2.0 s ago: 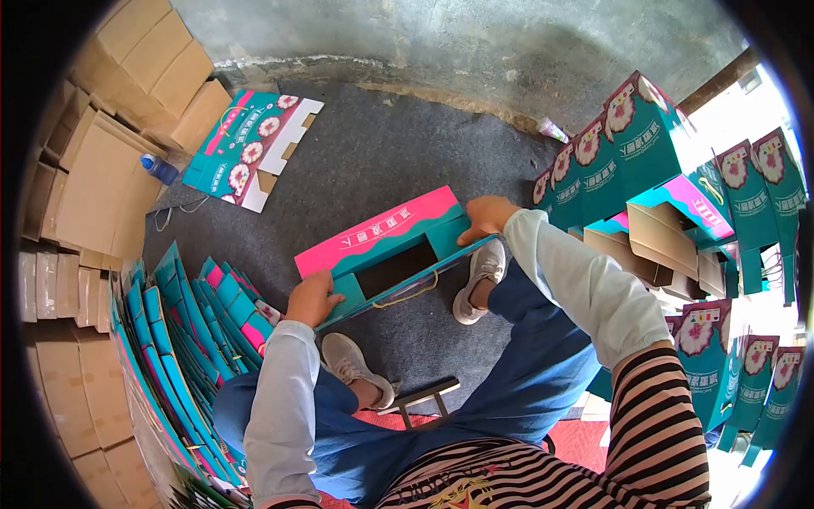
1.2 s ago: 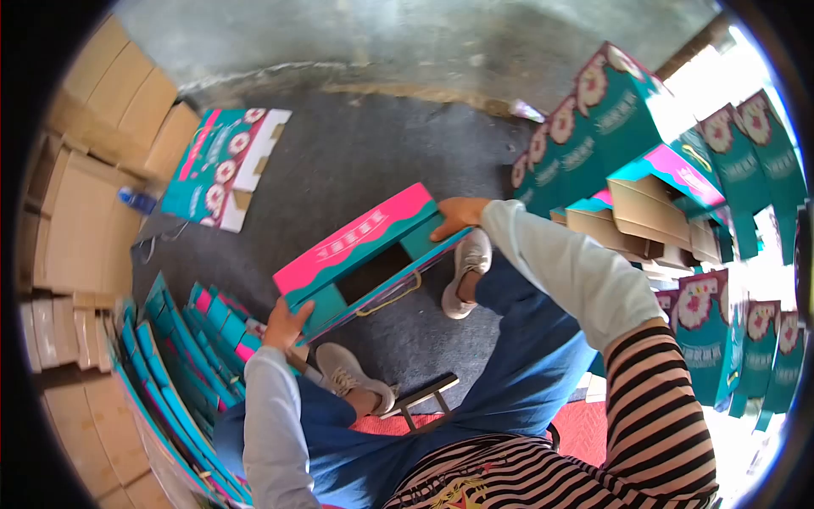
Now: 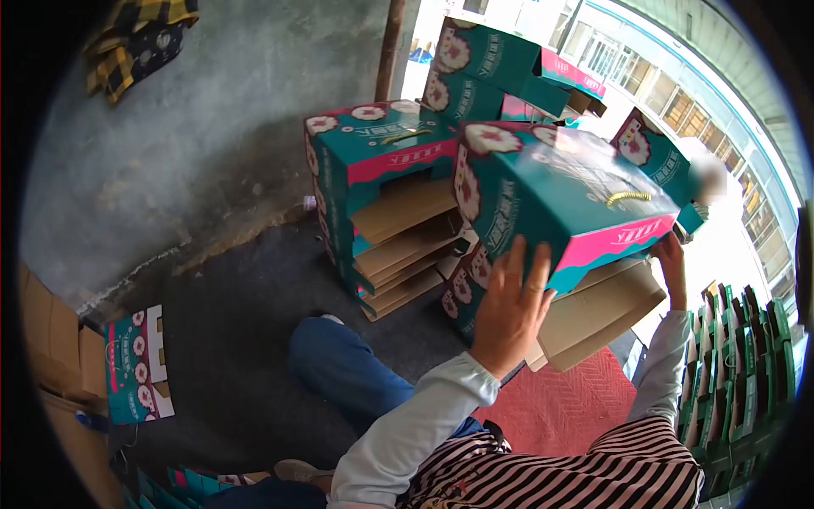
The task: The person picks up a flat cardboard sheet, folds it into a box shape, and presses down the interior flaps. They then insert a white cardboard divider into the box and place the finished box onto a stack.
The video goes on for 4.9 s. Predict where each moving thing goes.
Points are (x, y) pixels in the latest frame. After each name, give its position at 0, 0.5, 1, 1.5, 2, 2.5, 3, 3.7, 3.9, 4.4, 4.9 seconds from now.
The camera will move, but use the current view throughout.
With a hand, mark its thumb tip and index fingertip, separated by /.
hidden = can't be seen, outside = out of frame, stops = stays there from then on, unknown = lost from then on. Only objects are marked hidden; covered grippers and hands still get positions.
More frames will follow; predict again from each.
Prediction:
teal and pink cardboard gift box: (560, 223) (579, 214) (586, 201) (541, 217) stops
teal and pink cardboard gift box: hidden hidden hidden hidden hidden hidden outside (183, 486) (188, 473) (225, 422) (228, 425)
left hand: (550, 294)/(542, 245) (578, 276)/(579, 227) (563, 310)/(575, 273) (304, 440)/(281, 420) unknown
right hand: (655, 242)/(656, 229) (657, 232)/(669, 223) (621, 224)/(635, 200) (433, 310)/(416, 284) (257, 407)/(235, 404) (258, 426)/(243, 416) (198, 500)/(193, 493) (215, 361)/(211, 367) (231, 357)/(231, 370) (242, 425)/(229, 397) (235, 408)/(246, 403)

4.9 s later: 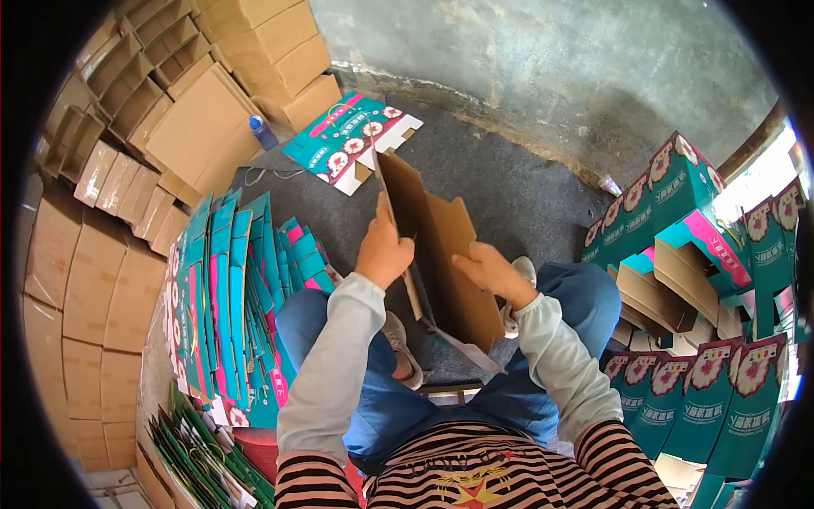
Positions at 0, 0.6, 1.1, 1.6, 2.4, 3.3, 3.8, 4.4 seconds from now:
teal and pink cardboard gift box: (435, 261) (460, 247) (469, 261) (475, 253) (475, 256) (443, 222) stops
left hand: (403, 236)/(385, 192) (432, 274)/(424, 228) (446, 274)/(436, 227) (466, 273)/(447, 260) (509, 333)/(493, 303) (420, 250)/(393, 225) (442, 269)/(427, 242) (402, 248)/(374, 236)
right hand: (458, 257)/(466, 263) (481, 217)/(487, 219) (492, 355)/(486, 343) (485, 304)/(489, 283) (477, 209)/(485, 183) (506, 186)/(515, 184) (484, 239)/(471, 210) (496, 190)/(501, 176)

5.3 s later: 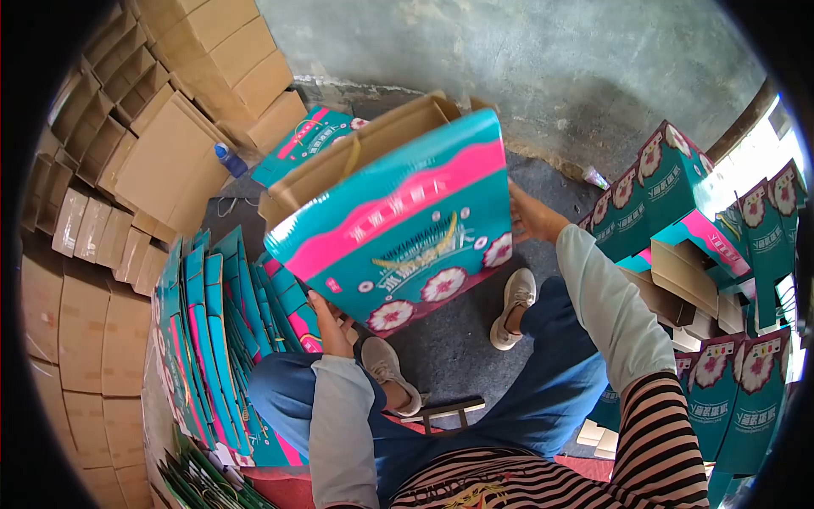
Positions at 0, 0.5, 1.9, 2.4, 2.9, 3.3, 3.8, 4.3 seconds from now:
teal and pink cardboard gift box: (392, 216) (422, 275) (432, 275) (433, 280) (436, 278) (421, 280) (431, 281) (432, 276)
left hand: (311, 293)/(331, 286) (340, 310)/(348, 303) (378, 259)/(370, 271) (365, 315)/(364, 293) (372, 315)/(364, 290) (379, 291)/(376, 274) (380, 296)/(379, 281) (383, 297)/(383, 283)
right hand: (508, 178)/(492, 207) (504, 262)/(493, 253) (480, 245)/(474, 232) (497, 256)/(499, 253) (500, 196)/(498, 218) (464, 237)/(473, 252) (374, 263)/(380, 270) (383, 270)/(387, 272)

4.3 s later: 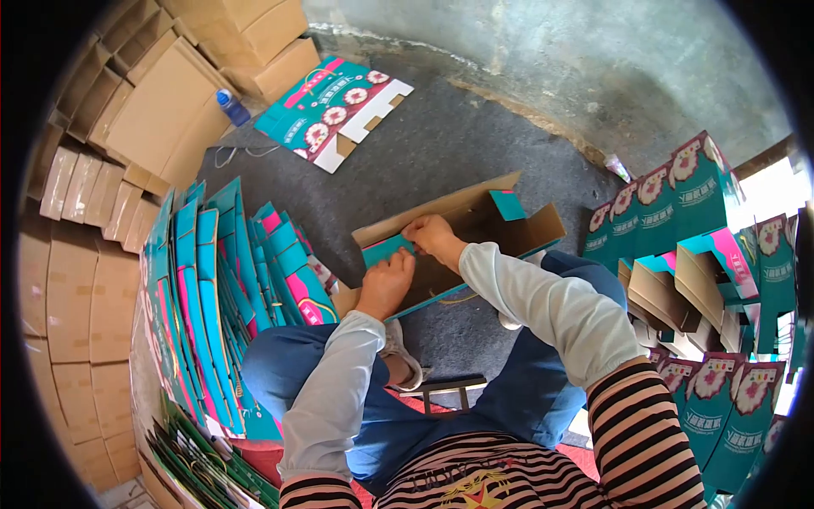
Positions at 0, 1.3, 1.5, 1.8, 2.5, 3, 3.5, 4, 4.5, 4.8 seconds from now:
teal and pink cardboard gift box: (455, 248) (448, 256) (452, 256) (450, 254) (451, 256) (447, 256) (456, 255) (453, 257) (463, 223) (615, 145)
left hand: (399, 267)/(401, 251) (383, 293)/(376, 266) (379, 299)/(366, 273) (380, 271)/(355, 269) (408, 284)/(399, 269) (406, 285)/(396, 271) (407, 288)/(396, 270) (395, 274)/(379, 265) (380, 250)/(355, 238) (430, 206)/(398, 187)
right hand: (401, 236)/(404, 238) (490, 230)/(507, 197) (488, 233)/(496, 197) (500, 243)/(491, 200) (495, 242)/(488, 204) (500, 233)/(498, 202) (508, 240)/(512, 236) (511, 249)/(521, 233) (526, 204)/(544, 174) (687, 193)/(731, 158)

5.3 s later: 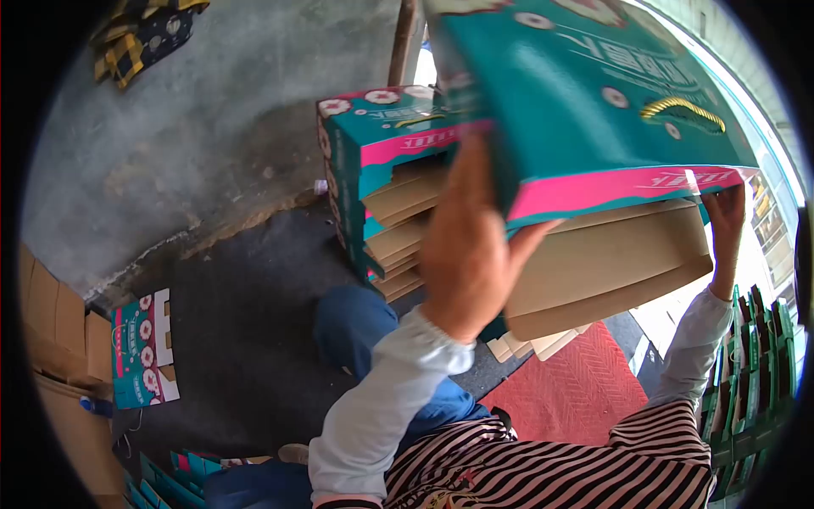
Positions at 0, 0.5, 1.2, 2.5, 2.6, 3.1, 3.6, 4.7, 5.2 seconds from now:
teal and pink cardboard gift box: (576, 189) (576, 189) (576, 189) (602, 191) (609, 193) (625, 194) (626, 195) (409, 333) hidden
teal and pink cardboard gift box: (591, 153) (628, 136) (627, 126) (653, 125) (659, 128) (672, 156) (672, 170) hidden hidden
stack of teal gift boxes: (488, 261) (488, 261) (488, 261) (512, 266) (515, 268) (528, 275) (543, 275) (508, 295) (508, 295)
left hand: (545, 219)/(483, 141) (667, 241)/(672, 184) (624, 222)/(623, 162) (394, 373)/(382, 349) (392, 373)/(380, 349) (389, 368)/(379, 346) (393, 375)/(382, 356) (250, 479)/(228, 470) outside
right hand: (706, 191)/(718, 166) (685, 185)/(684, 172) (672, 194)/(676, 179) (479, 326)/(474, 319) (481, 328)/(478, 322) (492, 323)/(490, 320) (508, 313)/(505, 305) (369, 310)/(357, 300) (251, 343)/(240, 344)

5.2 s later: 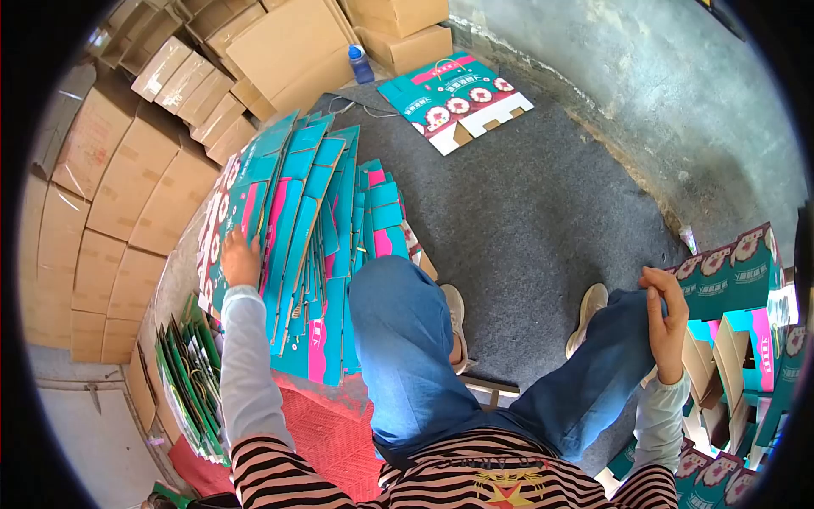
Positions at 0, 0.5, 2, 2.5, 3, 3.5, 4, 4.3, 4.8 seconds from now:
teal and pink cardboard gift box: (239, 210) (241, 202) (345, 315) (315, 301) (316, 301) (341, 289) (419, 284) (468, 271) (515, 309)
left hand: (254, 239)/(238, 228) (247, 237)/(245, 240) (421, 349)/(398, 325) (428, 348)/(382, 316) (425, 349)/(372, 309) (409, 347)/(369, 307) (314, 296)/(268, 265) (264, 217)/(283, 224) (407, 246)/(417, 222)
right hand: (655, 289)/(650, 275) (634, 281)/(630, 272) (450, 307)/(418, 292) (478, 235)/(443, 232) (473, 232)/(433, 222) (468, 234)/(447, 212) (524, 240)/(505, 221) (607, 232)/(589, 220) (632, 229)/(625, 226)

